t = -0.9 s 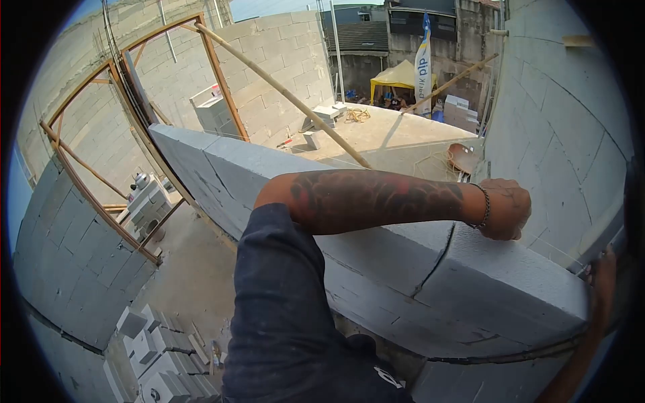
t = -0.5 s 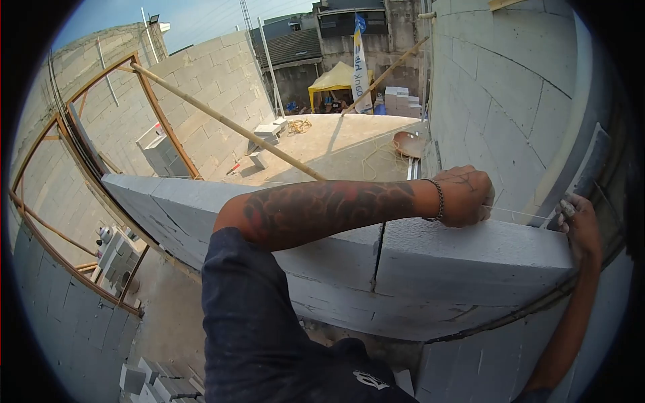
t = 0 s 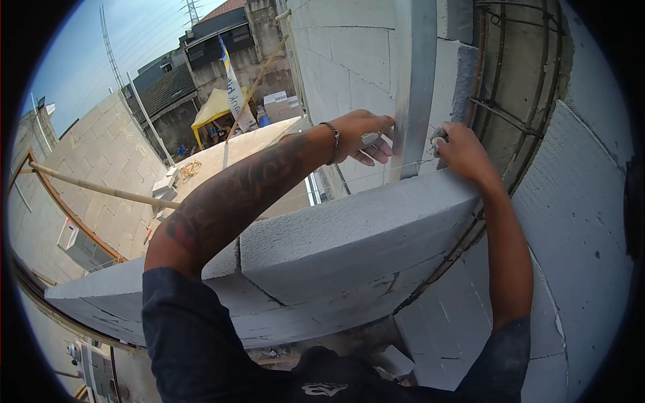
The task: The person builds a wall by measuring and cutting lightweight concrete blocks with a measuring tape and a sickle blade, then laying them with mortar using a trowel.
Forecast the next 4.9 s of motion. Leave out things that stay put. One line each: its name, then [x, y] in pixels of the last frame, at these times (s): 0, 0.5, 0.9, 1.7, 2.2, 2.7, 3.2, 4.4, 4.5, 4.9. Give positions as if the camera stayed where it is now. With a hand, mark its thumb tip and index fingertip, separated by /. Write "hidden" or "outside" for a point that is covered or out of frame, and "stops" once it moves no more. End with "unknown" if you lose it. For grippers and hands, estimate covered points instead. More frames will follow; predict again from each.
thin white guide string: [388, 170] [407, 178] [402, 177] [396, 149] [426, 181] [441, 160] [425, 156] [411, 156] [411, 160] [379, 180]
left hand: [393, 119]/[393, 141] [407, 143]/[407, 146] [394, 142]/[387, 143] [375, 158]/[367, 160] [415, 168]/[415, 175] [432, 169]/[408, 169] [419, 160]/[390, 140] [425, 160]/[396, 142] [422, 166]/[389, 142] [223, 274]/[208, 253]
right hand: [437, 143]/[437, 148] [442, 153]/[445, 150] [433, 152]/[435, 149] [452, 132]/[456, 130] [427, 202]/[434, 175] [459, 153]/[462, 160] [424, 136]/[418, 140] [450, 246]/[460, 231] [440, 249]/[455, 229] [440, 248]/[455, 227]

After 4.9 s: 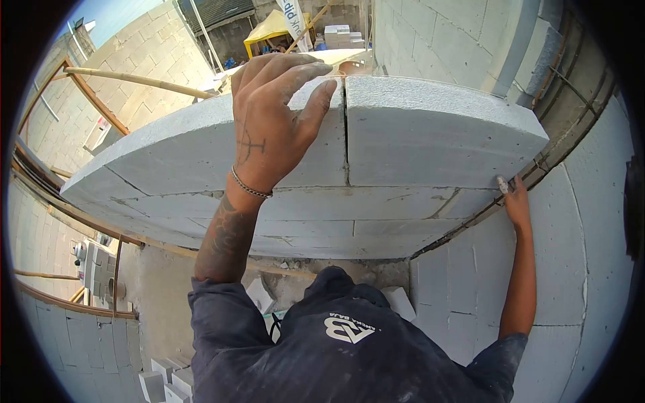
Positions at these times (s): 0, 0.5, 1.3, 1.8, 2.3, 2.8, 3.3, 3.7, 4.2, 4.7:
left hand: [343, 88]/[333, 65] [355, 128]/[341, 96] [353, 124]/[347, 99] [355, 124]/[349, 99] [351, 121]/[344, 96] [348, 124]/[341, 98] [352, 124]/[343, 98] [352, 125]/[346, 97] [348, 126]/[345, 97] [347, 130]/[349, 99]
right hand: [499, 180]/[510, 172] [510, 171]/[511, 167] [504, 176]/[514, 169] [505, 176]/[509, 171] [503, 177]/[505, 176] [504, 182]/[508, 175] [504, 179]/[507, 177] [504, 181]/[508, 175] stops

